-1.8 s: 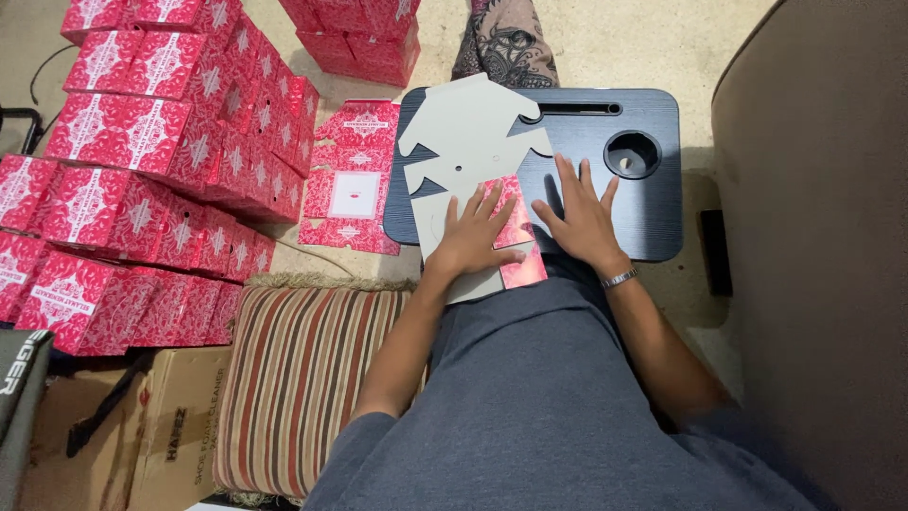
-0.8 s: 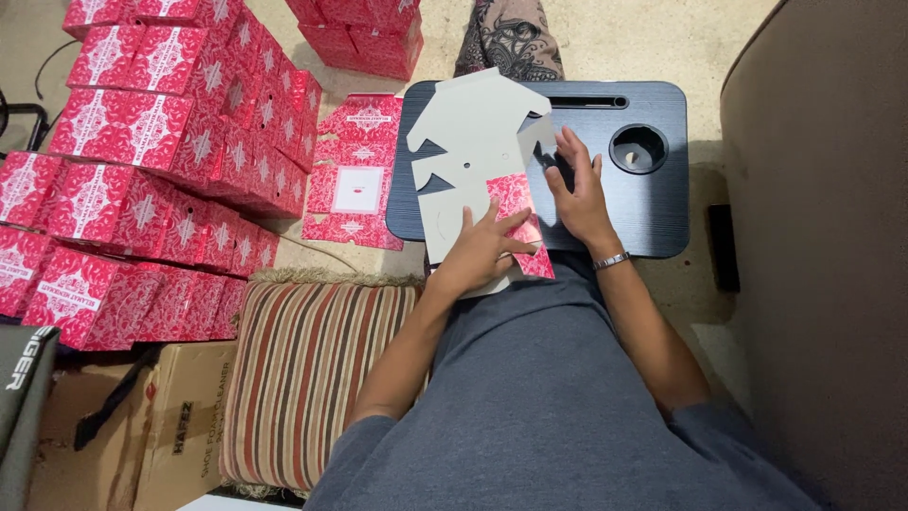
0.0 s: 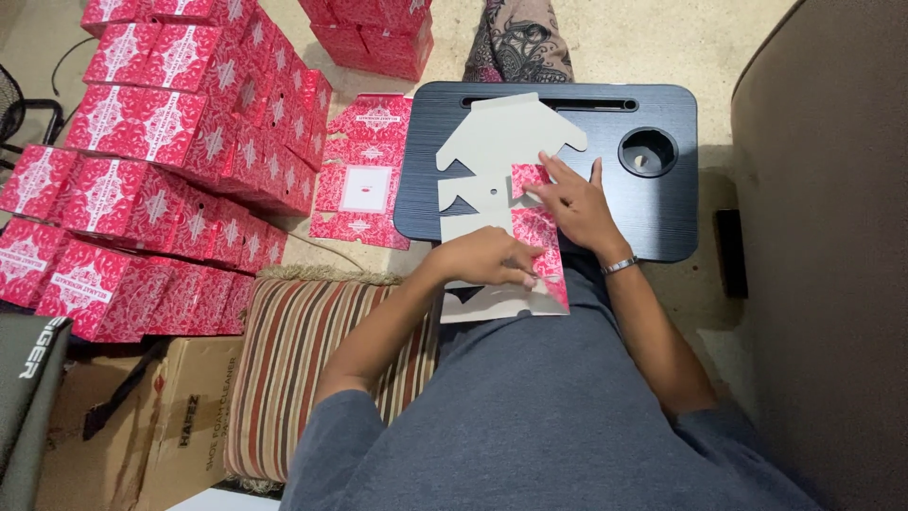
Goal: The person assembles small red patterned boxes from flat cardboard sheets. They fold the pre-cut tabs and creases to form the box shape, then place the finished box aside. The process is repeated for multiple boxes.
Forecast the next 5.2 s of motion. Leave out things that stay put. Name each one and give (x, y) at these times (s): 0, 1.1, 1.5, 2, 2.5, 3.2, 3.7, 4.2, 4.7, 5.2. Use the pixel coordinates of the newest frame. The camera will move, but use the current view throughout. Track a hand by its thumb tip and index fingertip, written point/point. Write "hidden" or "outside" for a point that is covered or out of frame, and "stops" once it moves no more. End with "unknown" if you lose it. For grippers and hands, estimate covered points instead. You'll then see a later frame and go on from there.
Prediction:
red patterned cardboard box: (504, 210) (506, 214) (507, 215) (506, 214) (511, 232) (515, 239) (525, 231) (529, 227) stops
left hand: (528, 286)/(532, 287) (528, 201)/(528, 168) (526, 202)/(527, 169) (522, 200)/(530, 169) (526, 219)/(536, 193) (536, 224)/(529, 177) (548, 204)/(538, 153) (534, 201)/(538, 142) (544, 199)/(545, 150) (544, 197)/(546, 148)
right hand: (536, 191)/(523, 188) (524, 209)/(521, 170) (532, 228)/(530, 191) (512, 202)/(527, 161) (530, 180)/(571, 137) (547, 180)/(578, 133) (548, 182)/(599, 126) (529, 190)/(540, 155) (536, 199)/(546, 169) (531, 178)/(552, 145)

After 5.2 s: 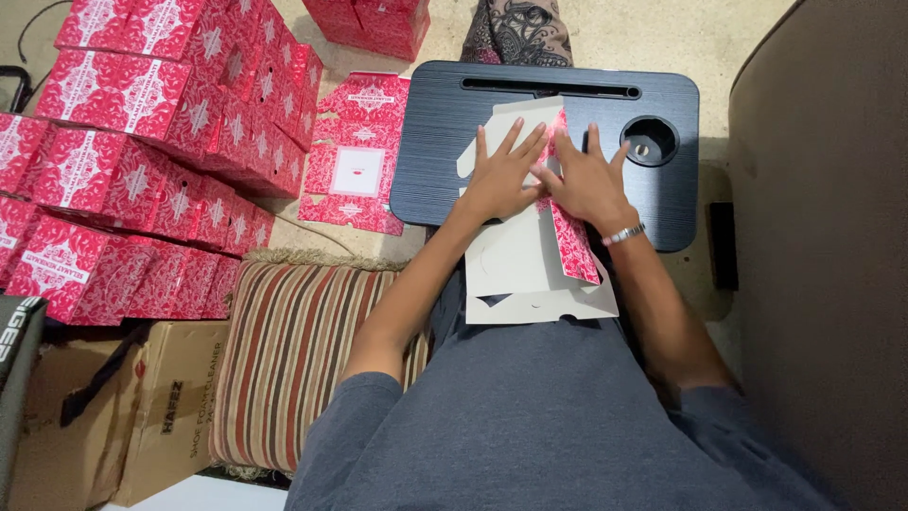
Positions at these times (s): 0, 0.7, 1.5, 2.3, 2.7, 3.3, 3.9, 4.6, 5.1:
left hand: (546, 187)/(549, 137) (540, 190)/(547, 137) (547, 187)/(548, 136) (487, 173)/(463, 140) (492, 175)/(473, 130) (511, 216)/(497, 173) (492, 153)/(487, 122) (506, 185)/(495, 159) (500, 185)/(494, 163)
right hand: (534, 167)/(556, 134) (533, 185)/(555, 151) (529, 147)/(550, 115) (520, 187)/(530, 148) (508, 184)/(512, 143) stops

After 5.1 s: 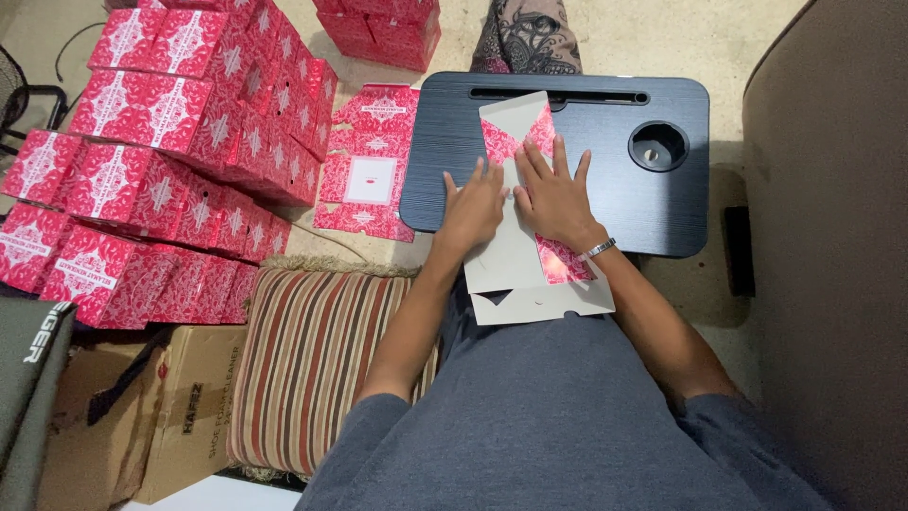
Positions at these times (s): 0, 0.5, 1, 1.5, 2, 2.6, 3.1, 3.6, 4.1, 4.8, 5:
red patterned cardboard box: (525, 210) (524, 210) (528, 212) (531, 212) (529, 212) (528, 203) (531, 204) (531, 207) (535, 199) (537, 194) (520, 180)
left hand: (507, 189)/(502, 168) (499, 162)/(494, 132) (491, 214)/(463, 180) (504, 216)/(492, 177) (532, 237)/(517, 197) (514, 203)/(508, 155) (522, 215)/(517, 186) (526, 247)/(504, 198) (517, 239)/(497, 189) (504, 250)/(464, 179) (518, 257)/(497, 192)
right hand: (517, 188)/(517, 153) (516, 187)/(517, 152) (520, 182)/(525, 148) (519, 183)/(526, 147) (518, 179)/(528, 134) (507, 183)/(537, 138) (507, 189)/(529, 135) (517, 185)/(513, 155) (522, 176)/(521, 148) (514, 187)/(516, 181) (511, 186)/(499, 164)

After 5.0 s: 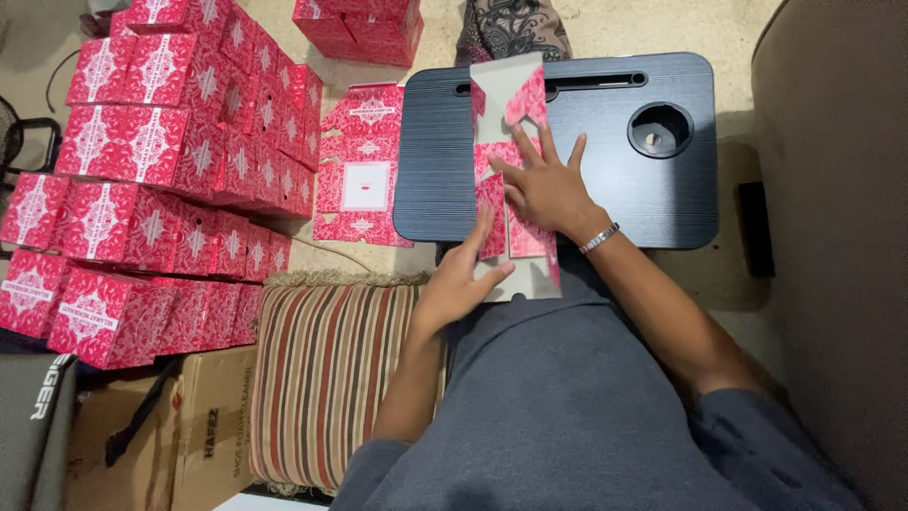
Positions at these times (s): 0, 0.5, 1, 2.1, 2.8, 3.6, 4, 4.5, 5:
red patterned cardboard box: (512, 182) (505, 159) (509, 160) (521, 147) (513, 139) (511, 136) (512, 135) (514, 133) (464, 166)
left hand: (514, 268)/(487, 200) (531, 238)/(516, 192) (514, 266)/(497, 224) (521, 221)/(489, 182) (505, 254)/(440, 192) (533, 276)/(509, 226) (535, 274)/(496, 224) (531, 244)/(492, 195) (481, 205)/(436, 154)
right hand: (505, 186)/(490, 164) (521, 179)/(514, 137) (516, 194)/(504, 167) (521, 183)/(511, 154) (513, 162)/(512, 133) (506, 192)/(508, 157) (507, 192)/(507, 157) (508, 192)/(508, 158) (532, 212)/(502, 194)

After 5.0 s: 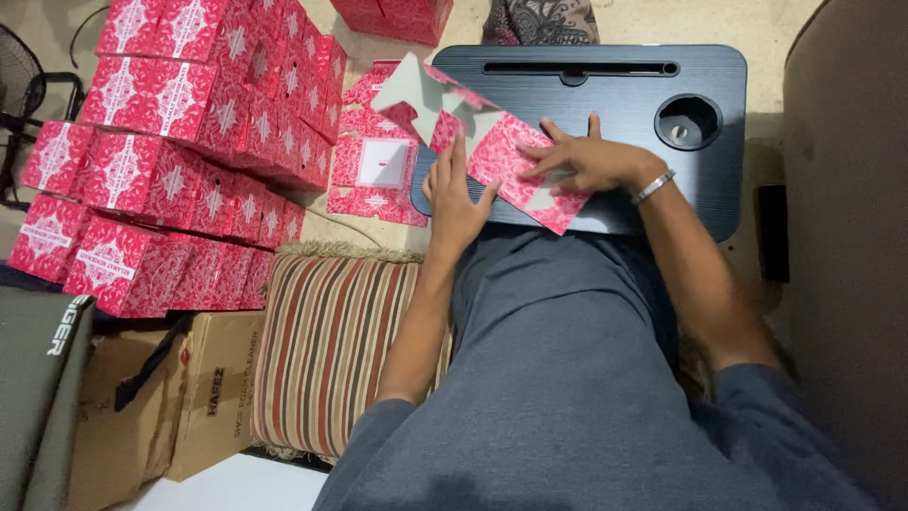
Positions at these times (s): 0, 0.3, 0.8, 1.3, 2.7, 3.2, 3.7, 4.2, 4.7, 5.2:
red patterned cardboard box: (488, 145) (486, 150) (491, 144) (516, 150) (526, 152) (537, 138) (556, 134) (542, 148) (532, 157) (547, 144)
left hand: (501, 186)/(461, 131) (522, 184)/(473, 122) (511, 168)/(495, 161) (523, 171)/(521, 167) (505, 174)/(482, 142) (545, 173)/(538, 145) (537, 178)/(559, 157) (493, 142)/(500, 124) (531, 181)/(527, 151) (521, 189)/(535, 162)
right hand: (551, 197)/(523, 177) (560, 169)/(536, 147) (560, 193)/(566, 181) (563, 167)/(568, 162) (583, 163)/(579, 158) (566, 178)/(564, 169) (560, 179)/(563, 165) (563, 182)/(566, 170) (558, 180)/(564, 169) (573, 178)/(588, 165)

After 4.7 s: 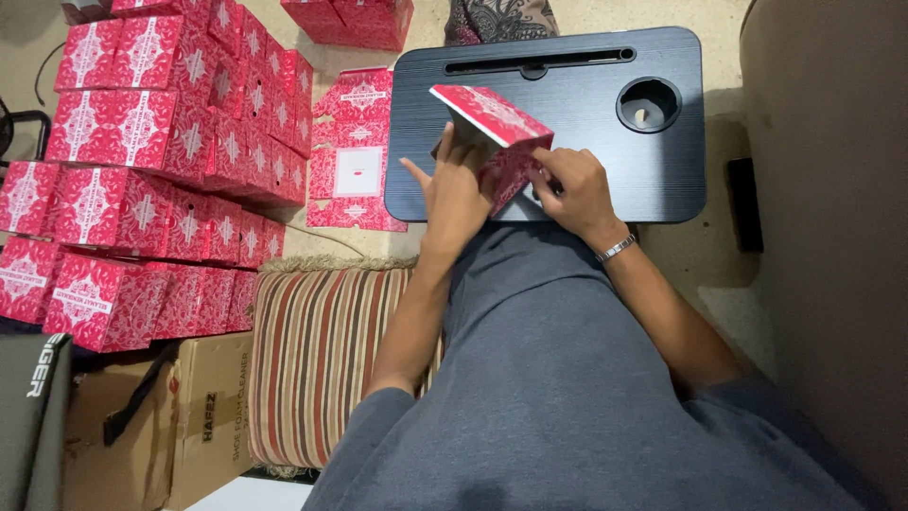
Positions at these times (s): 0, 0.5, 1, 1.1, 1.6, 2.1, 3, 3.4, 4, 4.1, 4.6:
red patterned cardboard box: (497, 153) (511, 140) (519, 139) (515, 138) (508, 137) (523, 126) (518, 128) (514, 142) (502, 157) (508, 149) (550, 187)
left hand: (498, 177)/(491, 148) (491, 185)/(501, 158) (503, 184)/(508, 157) (502, 185)/(506, 154) (515, 188)/(508, 167) (518, 183)/(494, 185) (518, 169)/(512, 168) (529, 194)/(526, 171) (471, 164)/(435, 103) (476, 146)/(459, 78) (497, 122)/(502, 110)
right hand: (525, 173)/(529, 163) (540, 170)/(553, 156) (534, 165)/(557, 162) (529, 164)/(552, 160) (521, 175)/(531, 168) (543, 155)/(549, 160) (535, 165)/(540, 169) (530, 161)/(535, 157) (549, 164)/(555, 162) (532, 162)/(555, 135) (575, 162)/(615, 90)

